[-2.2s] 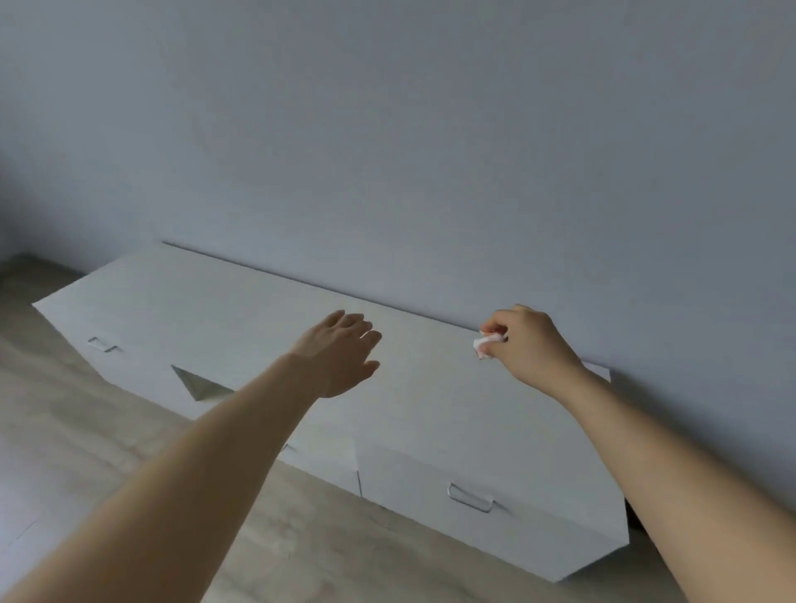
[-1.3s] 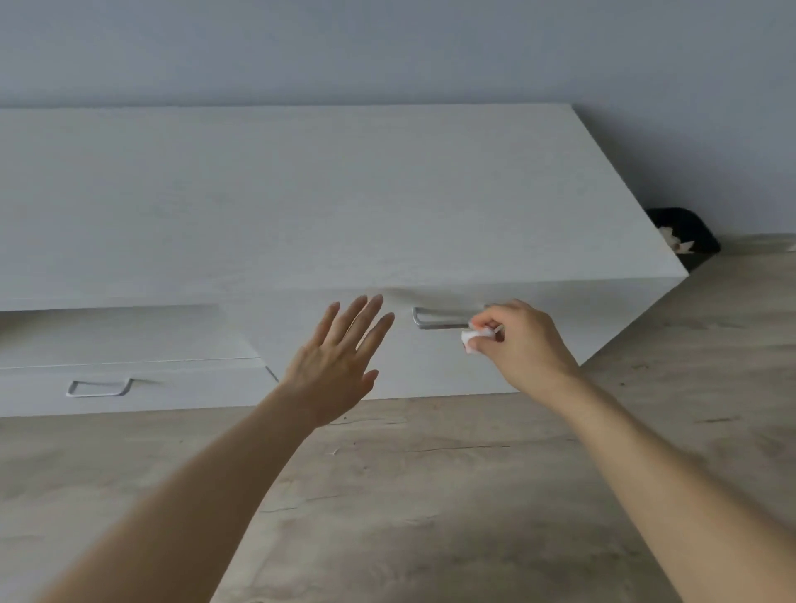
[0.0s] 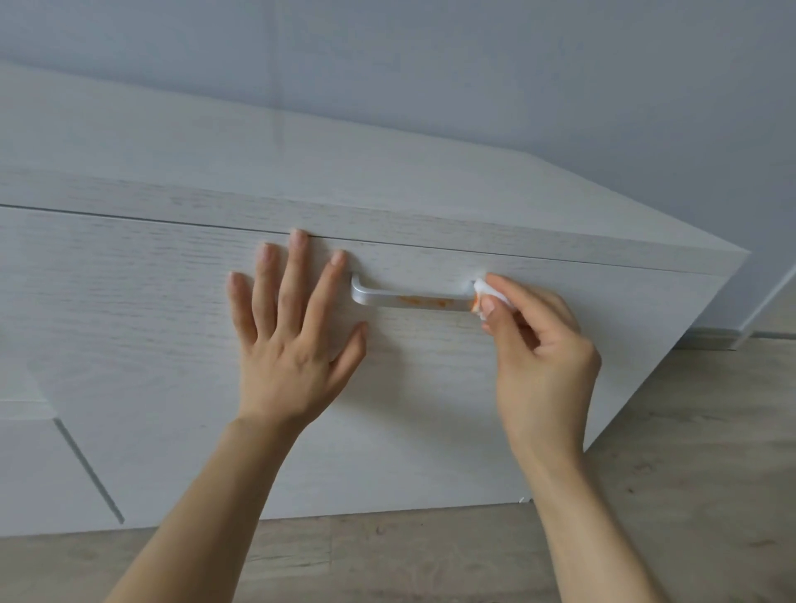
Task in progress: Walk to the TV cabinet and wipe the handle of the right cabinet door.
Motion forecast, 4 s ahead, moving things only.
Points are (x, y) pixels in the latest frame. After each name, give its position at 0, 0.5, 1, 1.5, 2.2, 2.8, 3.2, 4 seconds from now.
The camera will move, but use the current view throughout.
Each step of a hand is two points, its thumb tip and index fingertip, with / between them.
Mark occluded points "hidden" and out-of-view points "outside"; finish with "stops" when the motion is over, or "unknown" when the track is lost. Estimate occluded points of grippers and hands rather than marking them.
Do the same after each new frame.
folded white wet wipe: (489, 296) (504, 311) (472, 307) (472, 309) (463, 308) (451, 307) (449, 310) (458, 314)
right hand: (490, 297)/(486, 274) (497, 311)/(505, 289) (482, 306)/(477, 284) (476, 314)/(483, 294) (462, 312)/(465, 296) (460, 309)/(459, 292) (457, 313)/(457, 292) (461, 318)/(467, 295)

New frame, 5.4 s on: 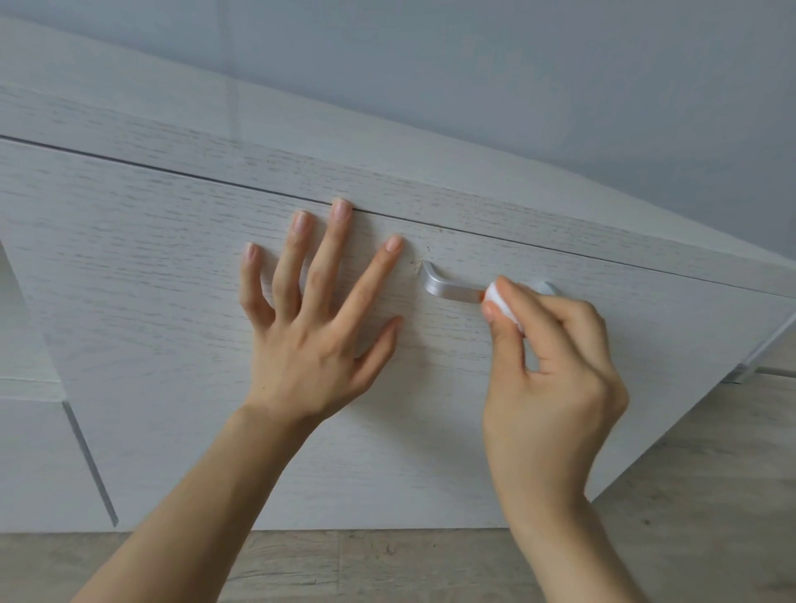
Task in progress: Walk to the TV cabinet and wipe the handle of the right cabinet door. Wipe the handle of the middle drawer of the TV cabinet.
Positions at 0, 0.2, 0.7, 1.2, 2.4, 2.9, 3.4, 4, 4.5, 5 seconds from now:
folded white wet wipe: (500, 302) (517, 306) (498, 299) (483, 300) (421, 317) (446, 304) (592, 309) (186, 368) outside outside
left hand: (394, 301)/(382, 225) (393, 302)/(382, 227) (392, 300)/(383, 228) (375, 297)/(377, 230) (372, 300)/(374, 230) (369, 301)/(376, 234) (357, 308)/(366, 240) outside outside outside
right hand: (506, 305)/(506, 283) (516, 309)/(523, 288) (497, 300)/(500, 282) (489, 302)/(494, 282) (424, 316)/(429, 295) (440, 293)/(453, 295) (595, 289)/(612, 301) (162, 369)/(166, 362) outside outside

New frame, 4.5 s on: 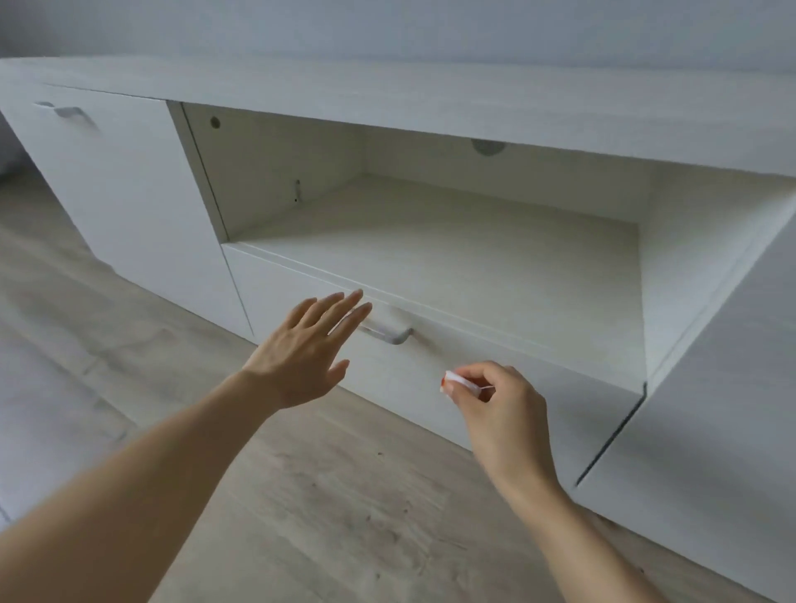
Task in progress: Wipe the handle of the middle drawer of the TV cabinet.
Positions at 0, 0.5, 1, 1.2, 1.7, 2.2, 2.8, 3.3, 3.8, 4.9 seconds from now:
folded white wet wipe: (460, 383) (399, 334) (404, 337) (388, 362) (398, 340) (381, 341) (372, 338) (399, 348) (373, 339) (349, 327)
left hand: (342, 368)/(359, 304) (334, 334)/(342, 282) (344, 334)/(339, 279) (352, 339)/(343, 281) (356, 331)/(343, 277) (355, 330)/(343, 278) (356, 330)/(343, 276) (359, 330)/(345, 277) (358, 331)/(343, 278) (349, 329)/(341, 277)
right hand: (448, 379)/(448, 379) (402, 330)/(395, 323) (397, 334)/(403, 325) (389, 359)/(391, 350) (399, 336)/(398, 324) (377, 338)/(382, 327) (371, 338)/(375, 326) (397, 344)/(397, 333) (370, 336)/(377, 327) (349, 324)/(354, 315)

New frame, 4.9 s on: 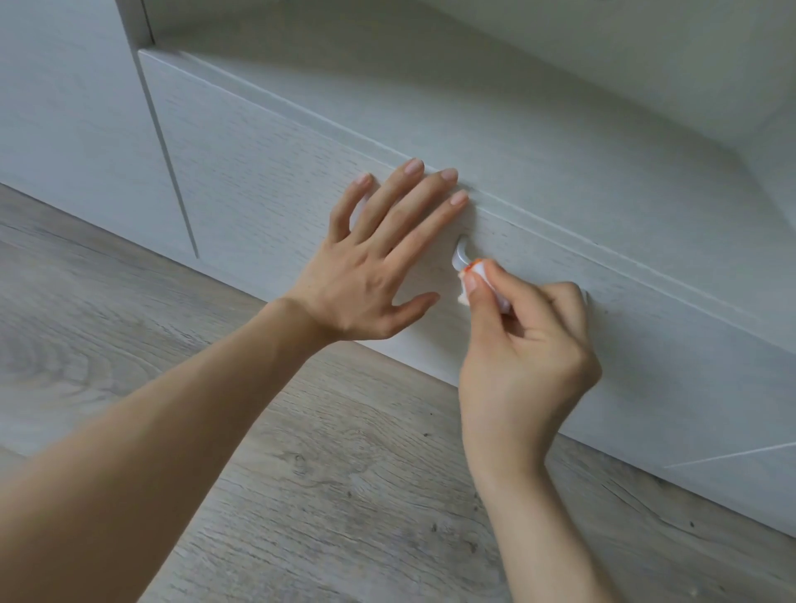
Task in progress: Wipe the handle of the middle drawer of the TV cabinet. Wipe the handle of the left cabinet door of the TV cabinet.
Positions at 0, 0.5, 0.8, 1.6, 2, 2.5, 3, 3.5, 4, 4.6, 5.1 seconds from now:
folded white wet wipe: (483, 283) (471, 279) (509, 302) (539, 318) (631, 306) outside hidden hidden hidden hidden hidden
left hand: (443, 276)/(449, 178) (433, 270)/(448, 177) (413, 256)/(422, 161) (413, 263)/(419, 166) (405, 274)/(415, 174) (466, 198)/(437, 82) unknown
right hand: (485, 277)/(494, 261) (472, 269)/(478, 256) (494, 297)/(512, 276) (543, 304)/(555, 308) (635, 289)/(657, 298) outside unknown

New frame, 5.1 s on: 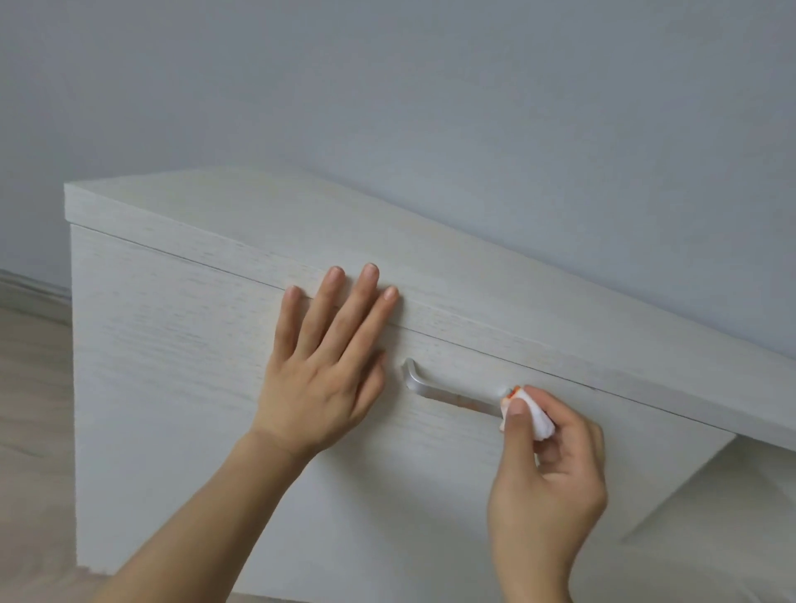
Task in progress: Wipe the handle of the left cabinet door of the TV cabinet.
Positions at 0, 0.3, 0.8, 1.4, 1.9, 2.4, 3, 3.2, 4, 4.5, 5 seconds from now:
folded white wet wipe: (529, 412) (530, 415) (517, 420) (482, 413) (468, 410) (480, 425) (489, 427) (496, 421) (466, 411) (463, 404) (420, 407)
left hand: (375, 342)/(382, 279) (381, 346)/(381, 283) (384, 351)/(383, 283) (384, 355)/(386, 286) (383, 357)/(385, 288) (374, 370)/(386, 306) (376, 371)/(386, 305) (376, 372)/(387, 304) (376, 374)/(387, 304) (376, 374)/(388, 305) (361, 367)/(381, 306)
right hand: (525, 400)/(527, 385) (520, 403)/(523, 393) (503, 404)/(514, 391) (474, 409)/(479, 391) (460, 403)/(462, 384) (476, 417)/(470, 401) (485, 415)/(481, 403) (494, 411)/(491, 397) (469, 395)/(470, 377) (458, 394)/(451, 375) (415, 396)/(416, 388)

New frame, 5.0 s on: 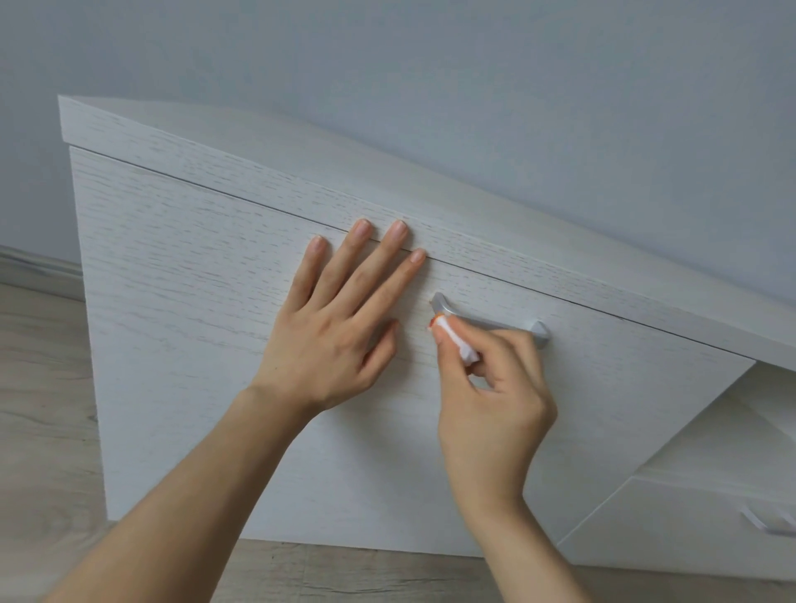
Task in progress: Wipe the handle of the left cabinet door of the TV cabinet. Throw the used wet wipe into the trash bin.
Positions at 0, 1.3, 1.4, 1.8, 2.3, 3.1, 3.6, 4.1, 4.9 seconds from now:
folded white wet wipe: (455, 339) (496, 338) (542, 348) (540, 325) (476, 323) outside hidden hidden outside
left hand: (388, 306)/(410, 237) (387, 312)/(407, 240) (386, 314)/(407, 240) (382, 314)/(407, 242) (377, 315)/(404, 245) outside unknown
right hand: (449, 329)/(450, 320) (496, 321)/(505, 323) (542, 332)/(549, 335) (541, 315)/(544, 306) (474, 316)/(470, 302) outside unknown

